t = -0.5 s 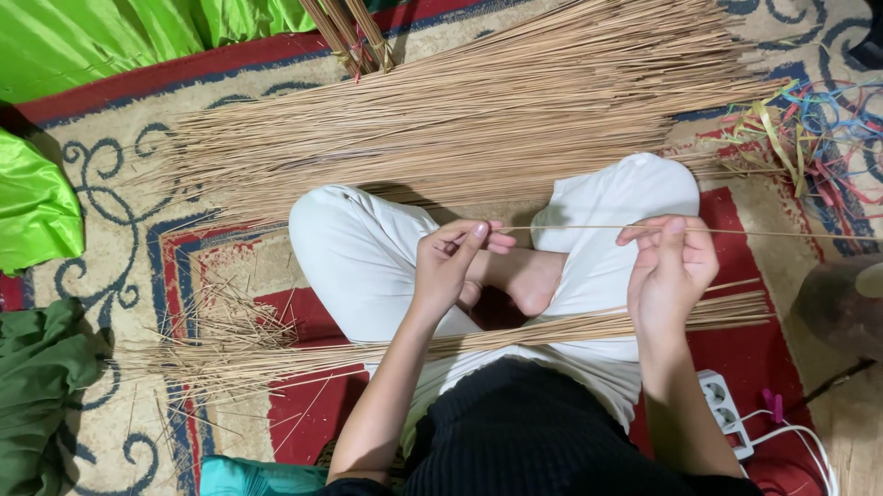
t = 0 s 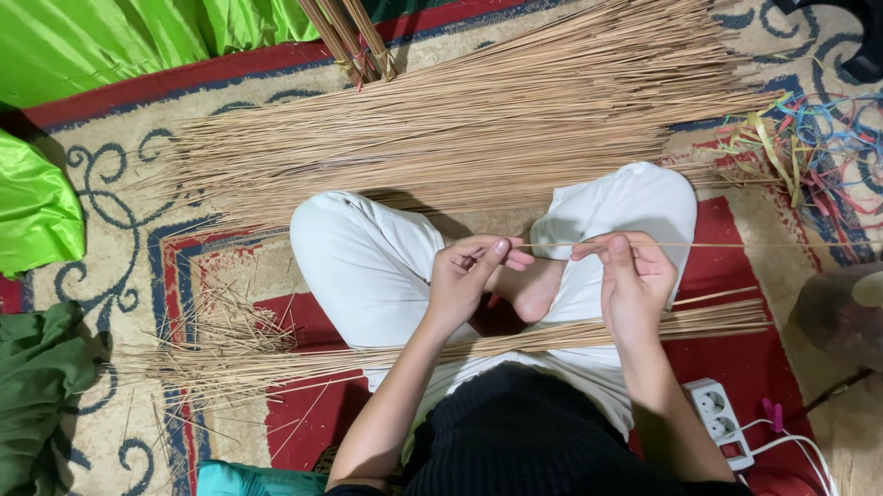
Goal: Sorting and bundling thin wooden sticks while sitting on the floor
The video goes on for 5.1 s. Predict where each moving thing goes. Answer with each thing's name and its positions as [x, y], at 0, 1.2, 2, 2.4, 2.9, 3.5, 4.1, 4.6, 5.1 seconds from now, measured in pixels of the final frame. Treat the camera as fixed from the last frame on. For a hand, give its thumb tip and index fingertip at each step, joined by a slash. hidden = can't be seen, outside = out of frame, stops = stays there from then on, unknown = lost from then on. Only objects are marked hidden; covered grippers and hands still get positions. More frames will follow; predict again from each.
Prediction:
thin wooden stick: [676, 245] [660, 225] [654, 225] [621, 242] [592, 225] [585, 252] [573, 232] [548, 254] [450, 214]
left hand: [507, 242]/[521, 240] [455, 223]/[470, 224] [452, 219]/[465, 230] [500, 237]/[514, 239] [428, 212]/[447, 219] [507, 243]/[521, 244] [459, 219]/[475, 221] [493, 239]/[505, 242] [431, 211]/[443, 213]
right hand: [623, 237]/[606, 241] [650, 223]/[625, 224] [656, 226]/[632, 228] [605, 238]/[584, 242] [651, 225]/[631, 227] [591, 243]/[571, 248] [633, 234]/[611, 234] [593, 243]/[573, 250] [659, 222]/[636, 222]

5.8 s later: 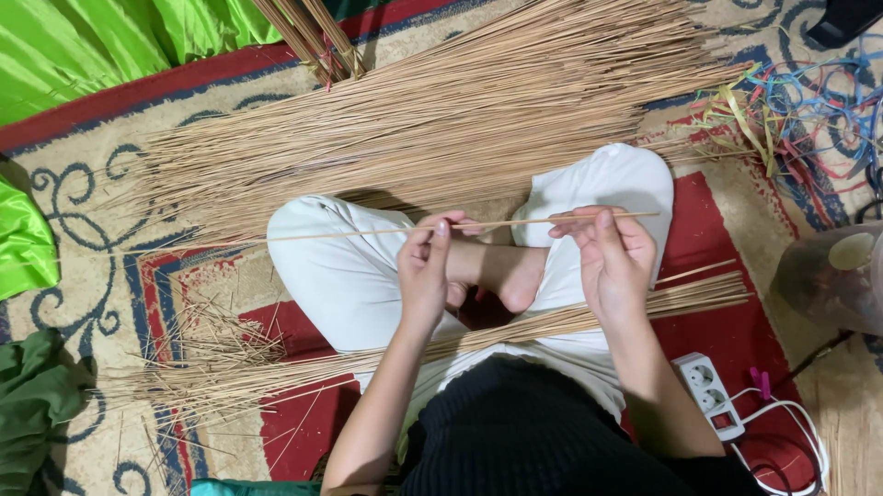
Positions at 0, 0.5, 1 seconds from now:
thin wooden stick: [352, 233] [347, 234] [381, 219]
left hand: [438, 220]/[458, 215] [462, 226]/[488, 235] [420, 213]/[437, 214]
right hand: [609, 214]/[579, 213] [617, 211]/[568, 220] [636, 192]/[609, 196]

